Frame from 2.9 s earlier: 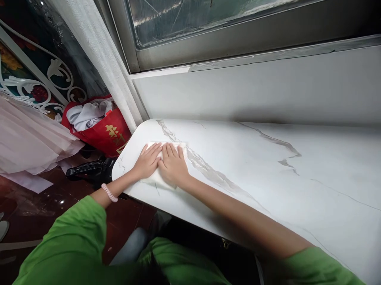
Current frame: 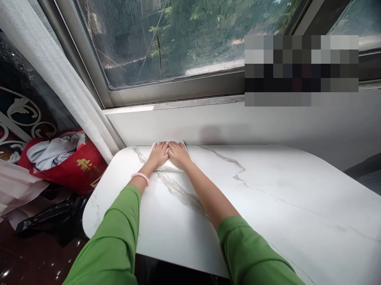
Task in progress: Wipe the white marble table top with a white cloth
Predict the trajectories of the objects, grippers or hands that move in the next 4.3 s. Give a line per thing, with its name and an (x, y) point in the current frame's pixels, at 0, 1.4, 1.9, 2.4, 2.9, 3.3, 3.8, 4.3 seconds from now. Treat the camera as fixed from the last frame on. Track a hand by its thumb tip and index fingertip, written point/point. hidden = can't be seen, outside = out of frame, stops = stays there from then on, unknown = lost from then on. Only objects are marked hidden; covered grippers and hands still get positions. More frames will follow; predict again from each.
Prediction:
folded white cloth: (168, 155) (203, 233) (187, 167) (187, 154) (198, 180) (225, 235) (219, 202) (213, 160)
left hand: (167, 151)/(169, 145) (200, 221)/(200, 200) (186, 161)/(187, 152) (186, 150)/(188, 144) (198, 173)/(197, 162) (229, 226)/(223, 202) (219, 190)/(215, 173) (214, 152)/(214, 145)
right hand: (170, 149)/(168, 144) (202, 225)/(197, 196) (189, 162)/(187, 151) (189, 152)/(188, 142) (200, 175)/(197, 161) (228, 228)/(220, 199) (223, 190)/(210, 171) (216, 154)/(211, 144)

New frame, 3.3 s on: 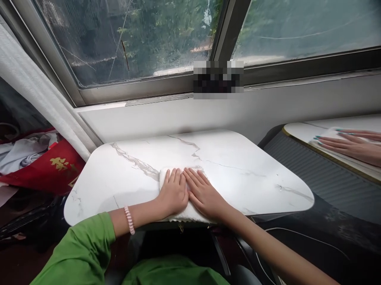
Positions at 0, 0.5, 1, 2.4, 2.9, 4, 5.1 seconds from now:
folded white cloth: (185, 196) (183, 175) (178, 147) (206, 188) (203, 177) (195, 144) (230, 185)
left hand: (187, 188)/(184, 174) (181, 166)/(179, 155) (178, 140)/(178, 135) (205, 178)/(201, 165) (202, 170)/(202, 159) (193, 139)/(193, 134) (232, 179)/(226, 165)
right hand: (187, 190)/(180, 171) (184, 166)/(176, 154) (179, 141)/(176, 134) (207, 180)/(198, 164) (206, 171)/(199, 158) (197, 140)/(193, 134) (235, 179)/(223, 164)

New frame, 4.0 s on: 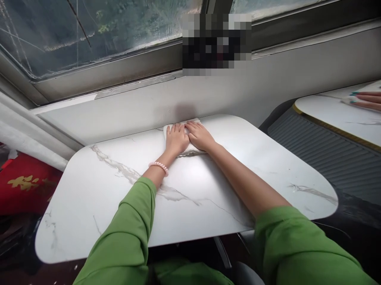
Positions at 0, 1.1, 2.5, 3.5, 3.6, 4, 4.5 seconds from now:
folded white cloth: (187, 139) (229, 190) (233, 162) (257, 153) (245, 143) (227, 125) (280, 166)
left hand: (184, 133)/(184, 126) (232, 184)/(224, 165) (235, 154)/(225, 141) (260, 147)/(250, 134) (250, 136)/(241, 126) (228, 116)/(224, 112) (287, 160)/(272, 144)
right hand: (189, 134)/(184, 126) (235, 182)/(220, 163) (236, 154)/(223, 141) (259, 146)/(244, 135) (249, 137)/(237, 126) (230, 116)/(220, 111) (288, 160)/(268, 143)

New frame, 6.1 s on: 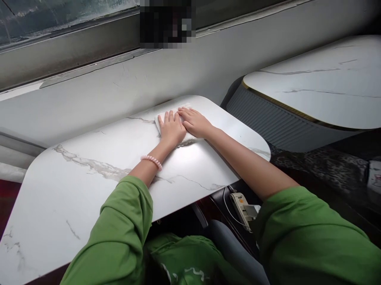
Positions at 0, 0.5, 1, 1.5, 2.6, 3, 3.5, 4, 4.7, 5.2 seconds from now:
folded white cloth: (181, 129) (204, 166) (188, 162) (152, 122) (176, 179) (169, 175) (138, 134) (138, 129) (157, 192) (133, 156)
left hand: (179, 122)/(177, 113) (204, 161)/(199, 145) (188, 155)/(184, 140) (149, 115)/(151, 110) (176, 175)/(174, 157) (168, 170)/(166, 153) (135, 130)/(135, 122) (134, 126)/(135, 118) (157, 188)/(156, 169) (128, 148)/(129, 138)
right hand: (182, 122)/(176, 113) (207, 160)/(196, 145) (190, 154)/(182, 140) (154, 116)/(150, 111) (179, 174)/(171, 155) (172, 167)/(164, 152) (138, 129)/(135, 122) (138, 125)/(134, 118) (160, 188)/(152, 167) (131, 147)/(128, 138)

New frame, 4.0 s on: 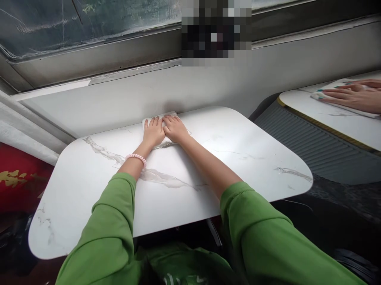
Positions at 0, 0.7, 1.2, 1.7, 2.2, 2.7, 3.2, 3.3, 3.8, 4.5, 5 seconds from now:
folded white cloth: (164, 131) (183, 195) (158, 156) (149, 134) (156, 178) (149, 194) (135, 145) (135, 143) (134, 145) (138, 212) (118, 168)
left hand: (161, 127)/(162, 120) (184, 191)/(183, 172) (155, 147)/(156, 138) (145, 126)/(149, 123) (153, 171)/(154, 159) (146, 186)/(146, 170) (130, 139)/(133, 133) (130, 136)/(133, 131) (130, 142)/(133, 134) (131, 207)/(133, 187) (112, 163)/(116, 152)
right hand: (165, 127)/(162, 120) (187, 192)/(179, 169) (158, 147)/(155, 138) (150, 128)/(147, 122) (156, 173)/(152, 157) (150, 188)/(144, 170) (133, 140)/(132, 132) (133, 138)/(132, 130) (135, 141)/(132, 132) (135, 208)/(132, 186) (116, 163)/(116, 151)

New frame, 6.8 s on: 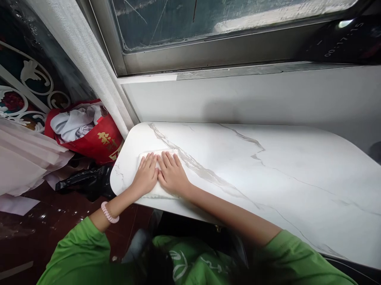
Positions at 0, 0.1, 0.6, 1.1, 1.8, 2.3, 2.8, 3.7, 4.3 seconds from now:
folded white cloth: (157, 174) (157, 166) (150, 135) (148, 130) (130, 167) (129, 169) (144, 134) (145, 173) (152, 151)
left hand: (156, 168)/(158, 156) (155, 160)/(158, 150) (148, 128)/(151, 124) (149, 123)/(151, 118) (126, 161)/(130, 151) (126, 162)/(129, 152) (143, 128)/(145, 122) (144, 166)/(148, 152) (151, 145)/(152, 137)
right hand: (159, 171)/(157, 156) (158, 164)/(156, 150) (152, 132)/(151, 124) (150, 125)/(152, 118) (127, 168)/(130, 152) (127, 168)/(130, 153) (144, 131)/(144, 123) (145, 173)/(146, 156) (152, 150)/(152, 138)

